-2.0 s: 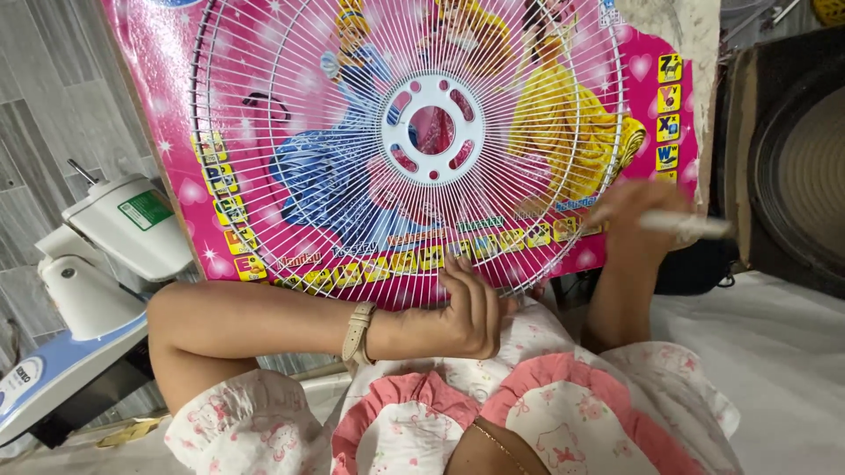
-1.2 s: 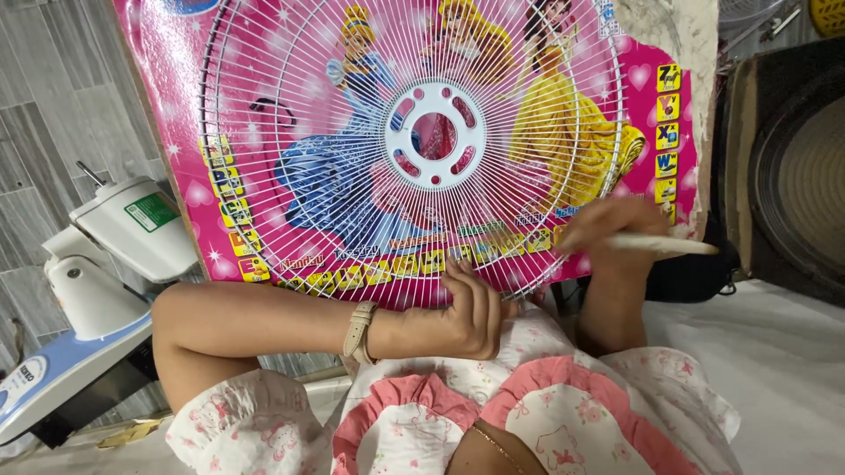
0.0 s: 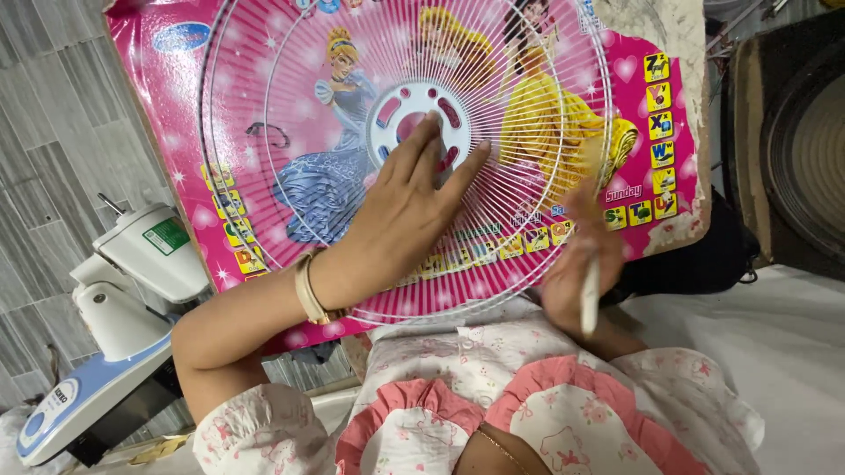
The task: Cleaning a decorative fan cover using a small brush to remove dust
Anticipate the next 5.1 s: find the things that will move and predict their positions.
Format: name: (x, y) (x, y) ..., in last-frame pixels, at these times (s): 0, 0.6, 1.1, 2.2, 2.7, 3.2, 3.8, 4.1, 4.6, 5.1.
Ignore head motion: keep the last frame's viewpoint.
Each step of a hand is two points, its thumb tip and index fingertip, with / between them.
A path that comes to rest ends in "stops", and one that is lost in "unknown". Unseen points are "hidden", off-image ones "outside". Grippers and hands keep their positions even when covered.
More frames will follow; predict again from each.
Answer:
white wire fan cover: (417, 133) (425, 104) (423, 107) (420, 117) (414, 133) (416, 132) (417, 127) (421, 127) (420, 121) (404, 102)
small white-handled brush: (591, 257) (551, 270) (622, 217) (641, 159) (623, 205) (612, 207) (645, 147) (711, 23) outside outside
left hand: (459, 200)/(482, 138) (477, 269)/(457, 236) (504, 267)/(453, 235) (508, 276)/(469, 242) (508, 289)/(471, 253) (502, 278)/(473, 255) (490, 270)/(473, 256) (490, 256)/(473, 254) (502, 265)/(520, 234) (504, 223)/(517, 184)
right hand: (581, 252)/(570, 219) (543, 257)/(536, 265) (617, 198)/(599, 224) (605, 163)/(621, 171) (583, 196)/(620, 198) (600, 190)/(596, 198) (625, 138)/(638, 143) outside outside outside

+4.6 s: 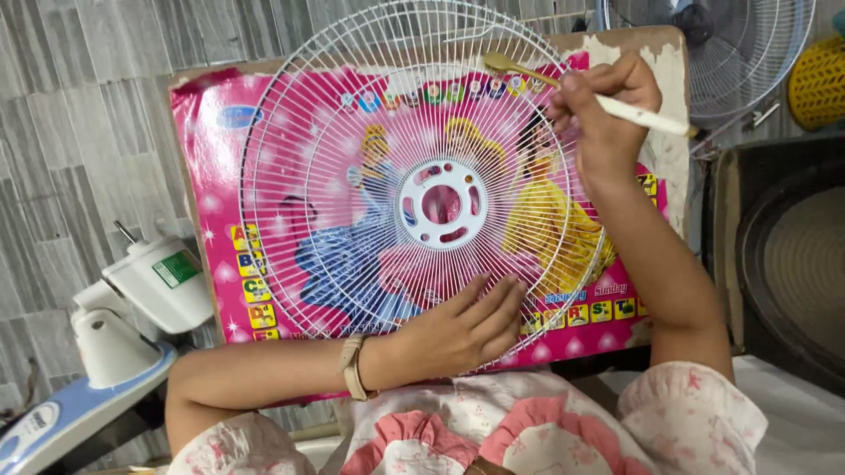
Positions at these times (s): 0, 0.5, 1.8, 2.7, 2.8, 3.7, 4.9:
white wire fan cover: (441, 205) (428, 187) (432, 178) (434, 181) (435, 181) (432, 180) (427, 180)
small white-handled brush: (591, 99) (548, 98) (546, 124) (523, 137) (525, 134) (600, 80) (565, 106)
left hand: (499, 332)/(516, 307) (502, 295)/(516, 264) (491, 361)/(532, 348) (495, 365)/(533, 349) (495, 364)/(532, 349) (497, 363)/(531, 347) (488, 362)/(526, 349)
right hand: (573, 74)/(602, 80) (538, 75)/(551, 94) (508, 104)/(532, 117) (503, 113)/(524, 133) (501, 118)/(523, 130) (553, 62)/(581, 76) (517, 109)/(549, 122)

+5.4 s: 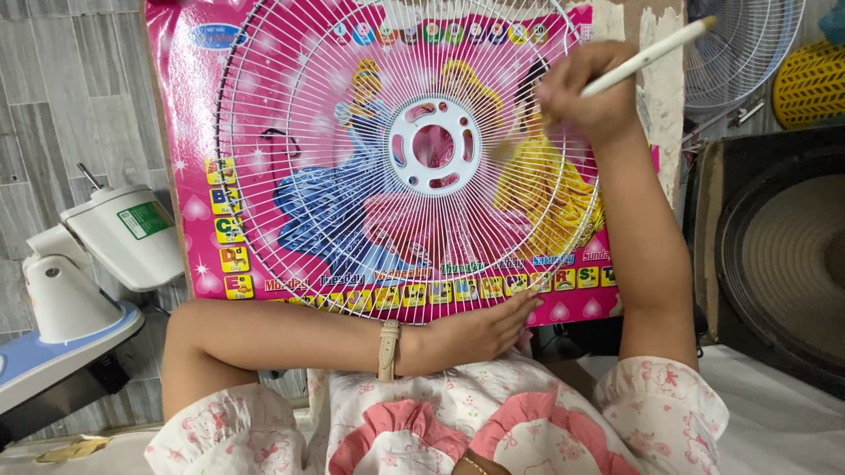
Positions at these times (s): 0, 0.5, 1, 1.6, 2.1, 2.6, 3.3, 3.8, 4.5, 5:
white wire fan cover: (433, 146) (435, 147) (432, 147) (432, 146) (439, 147) (446, 147) stops
small white-handled brush: (594, 87) (623, 45) (641, 45) (650, 45) (628, 57) (520, 206) (605, 173) (655, 148) (640, 159) (603, 195)
left hand: (484, 338)/(523, 327) (488, 339)/(525, 326) (487, 339)/(523, 327) (485, 340)/(521, 330) (513, 308)/(534, 263) (497, 281)/(496, 273) (501, 282)/(490, 268) (507, 275)/(501, 268) (509, 282)/(504, 277) (509, 282)/(502, 275)
right hand: (545, 89)/(580, 103) (596, 11)/(605, 27) (588, 21)/(601, 58) (610, 6)/(606, 27) (598, 23)/(585, 74) (462, 231)/(477, 224) (548, 175)/(560, 184) (579, 156)/(606, 170) (567, 179)/(587, 188) (548, 214)/(573, 215)

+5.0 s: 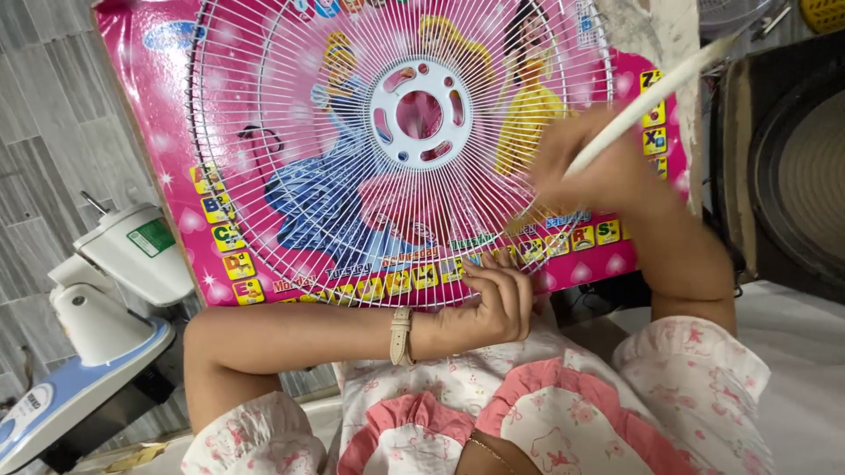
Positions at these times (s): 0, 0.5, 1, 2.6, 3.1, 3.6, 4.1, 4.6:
white wire fan cover: (420, 115) (425, 115) (428, 113) (436, 154) stops
small white-handled brush: (601, 142) (657, 32) (660, 9) (660, 181) (613, 263) (725, 151) (642, 169) (648, 73)
left hand: (504, 252)/(497, 246) (543, 242)/(488, 214) (492, 201)/(481, 100) (530, 290)/(478, 274) (497, 279)/(480, 293) (482, 274)/(476, 276) (494, 268)/(509, 247) (508, 251)/(504, 247)
right hand: (542, 173)/(569, 170) (634, 8)/(639, 19) outside/(668, 8) (600, 169)/(624, 187) (572, 248)/(592, 258) (700, 108)/(718, 132) (611, 164)/(616, 181) (617, 66)/(661, 52)

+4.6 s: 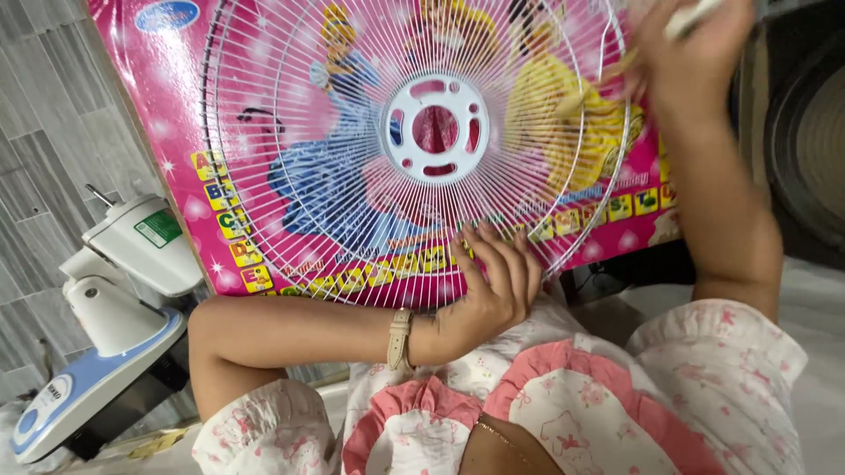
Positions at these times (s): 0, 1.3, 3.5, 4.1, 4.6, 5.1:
white wire fan cover: (434, 129) (447, 135) (443, 99) (448, 98) (446, 97) (453, 93)
small white-handled brush: (656, 40) (482, 158) (640, 246) (688, 191) (601, 239) (669, 176)
left hand: (511, 234)/(507, 229) (450, 255)/(454, 230) (459, 250)/(439, 252) (462, 248)/(443, 248) (465, 254)/(442, 252) (473, 250)/(448, 250)
right hand: (622, 34)/(670, 15) (449, 207)/(474, 159) (631, 210)/(630, 227) (679, 174)/(684, 187) (602, 209)/(617, 213) (666, 147)/(665, 169)

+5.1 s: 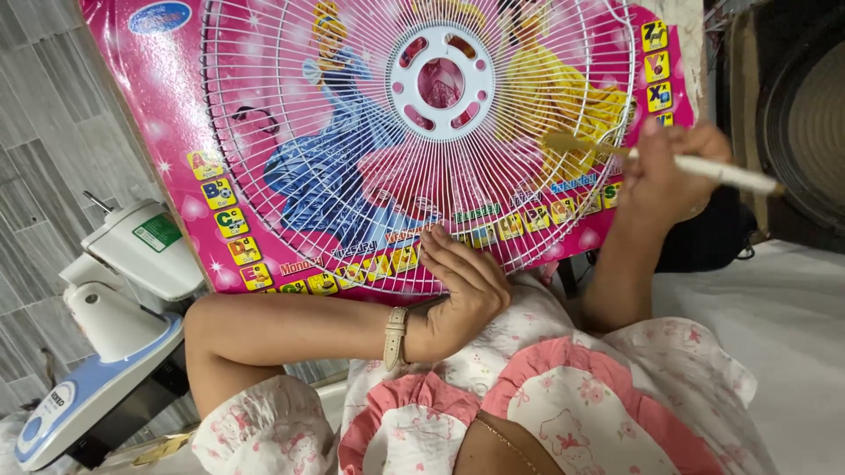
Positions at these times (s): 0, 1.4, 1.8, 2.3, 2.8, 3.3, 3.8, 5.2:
white wire fan cover: (441, 83) (439, 83) (442, 85) (446, 83) (445, 88) (442, 80) (438, 121) (421, 137)
small white-handled brush: (667, 161) (553, 203) (599, 164) (668, 162) (709, 158) (662, 205) (564, 278) (600, 244)
left hand: (468, 243)/(442, 244) (460, 237)/(441, 238) (470, 240)/(445, 239) (470, 235)/(447, 239) (530, 241)/(464, 219) (510, 176)/(473, 73) (465, 259)/(474, 161) (432, 266)/(423, 255)
right hand: (663, 132)/(662, 154) (555, 173)/(564, 191) (570, 157)/(591, 160) (630, 136)/(645, 159) (724, 121)/(734, 151) (664, 186)/(674, 192) (537, 276)/(565, 266) (624, 225)/(602, 254)

